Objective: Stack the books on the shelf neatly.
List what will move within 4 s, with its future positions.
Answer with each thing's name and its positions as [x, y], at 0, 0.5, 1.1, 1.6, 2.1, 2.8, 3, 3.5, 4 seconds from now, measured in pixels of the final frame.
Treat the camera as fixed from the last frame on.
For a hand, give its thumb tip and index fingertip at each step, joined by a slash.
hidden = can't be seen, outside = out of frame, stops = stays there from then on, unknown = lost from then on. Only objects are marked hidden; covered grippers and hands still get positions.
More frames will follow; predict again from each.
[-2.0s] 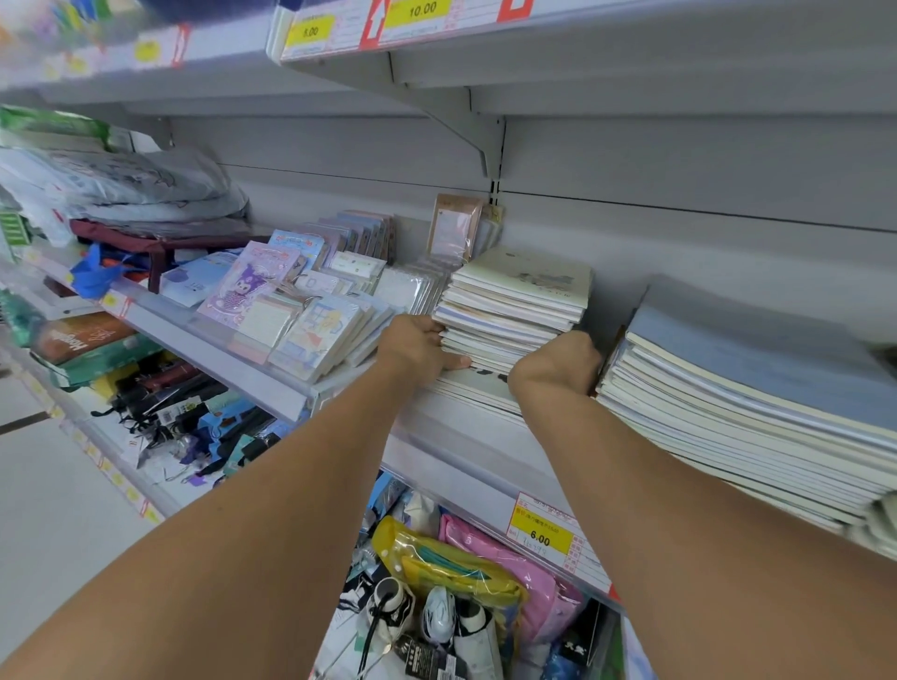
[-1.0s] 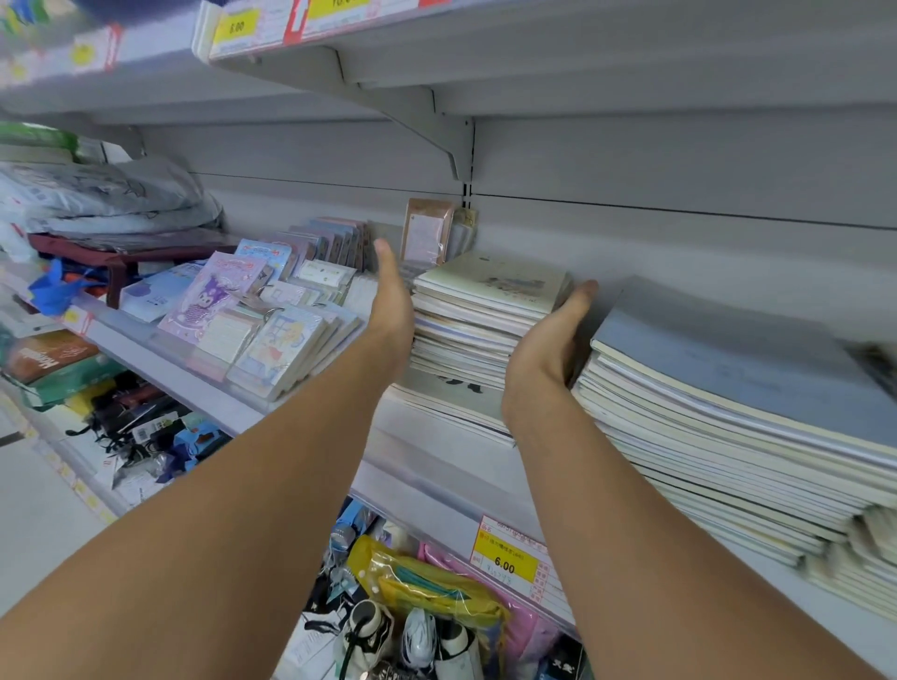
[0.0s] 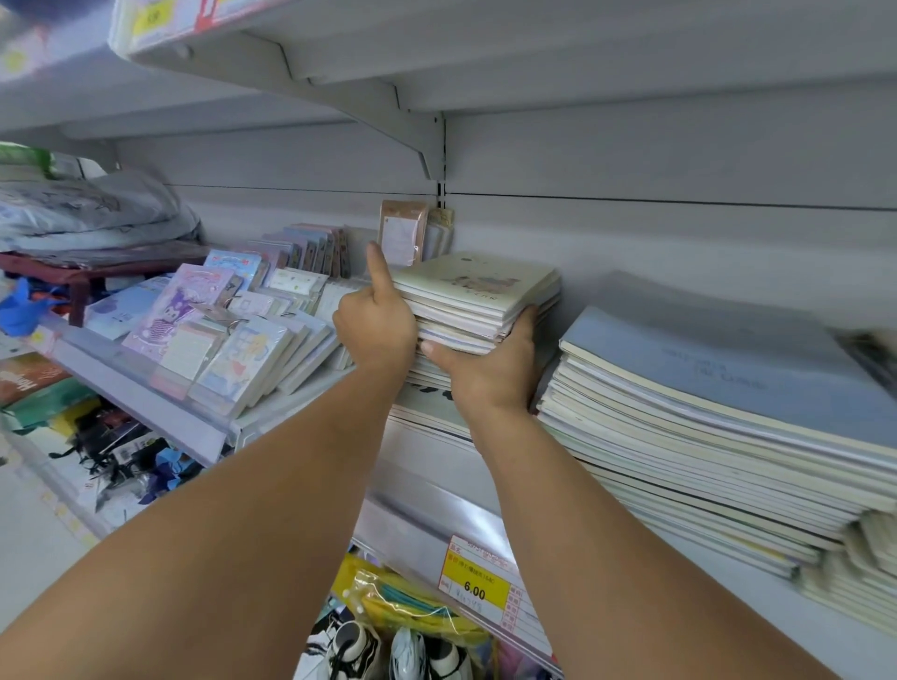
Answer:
left hand: [369, 244]/[393, 318] [439, 343]/[418, 310] [434, 339]/[419, 303] [422, 309]/[413, 300] [423, 292]/[414, 280] [432, 318]/[420, 290] [428, 317]/[415, 289] [416, 307]/[407, 289] [421, 334]/[414, 305]
right hand: [415, 341]/[502, 302] [438, 332]/[513, 299] [453, 307]/[506, 298] [466, 308]/[512, 294] [474, 286]/[522, 279] [448, 319]/[511, 294] [453, 318]/[510, 291] [467, 290]/[516, 286] [444, 337]/[499, 303]

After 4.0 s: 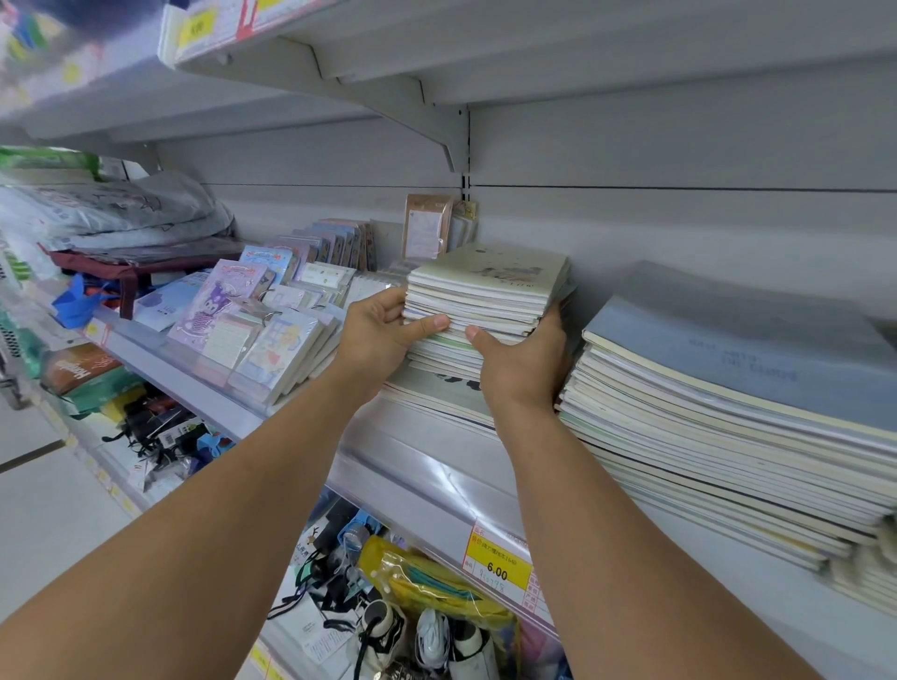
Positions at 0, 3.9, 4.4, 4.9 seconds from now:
left hand: [445, 325]/[438, 297] [418, 229]/[468, 271] [414, 229]/[463, 279] [400, 239]/[462, 285]
right hand: [468, 328]/[523, 295] [558, 247]/[557, 283] [552, 234]/[543, 285] [544, 250]/[531, 293]

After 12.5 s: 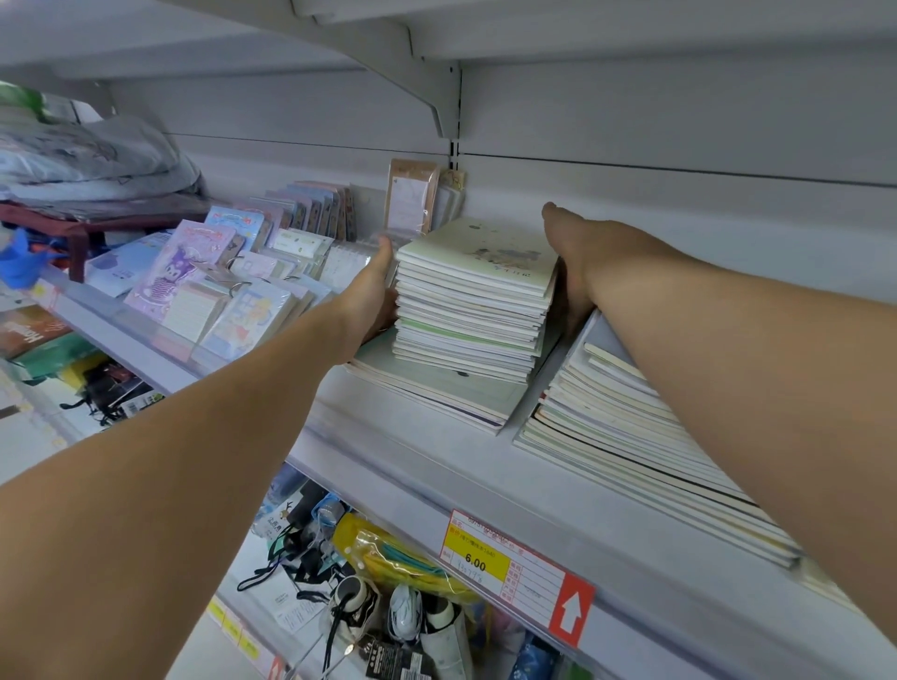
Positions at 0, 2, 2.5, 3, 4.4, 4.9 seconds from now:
left hand: [391, 235]/[415, 284] [374, 256]/[417, 292] [401, 369]/[423, 323] [397, 362]/[419, 321] [449, 367]/[426, 320] [418, 362]/[418, 332]

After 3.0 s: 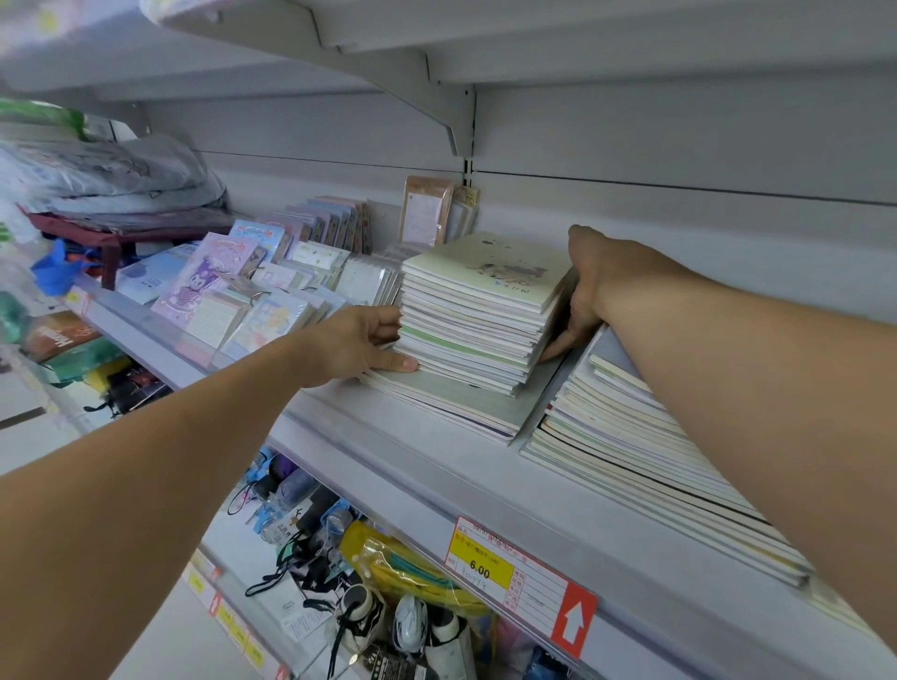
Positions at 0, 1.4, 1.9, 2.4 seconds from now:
left hand: [407, 371]/[430, 331] [458, 377]/[436, 330] [428, 371]/[429, 342] [420, 361]/[415, 347]
right hand: [562, 247]/[560, 271] [554, 228]/[557, 265] unknown

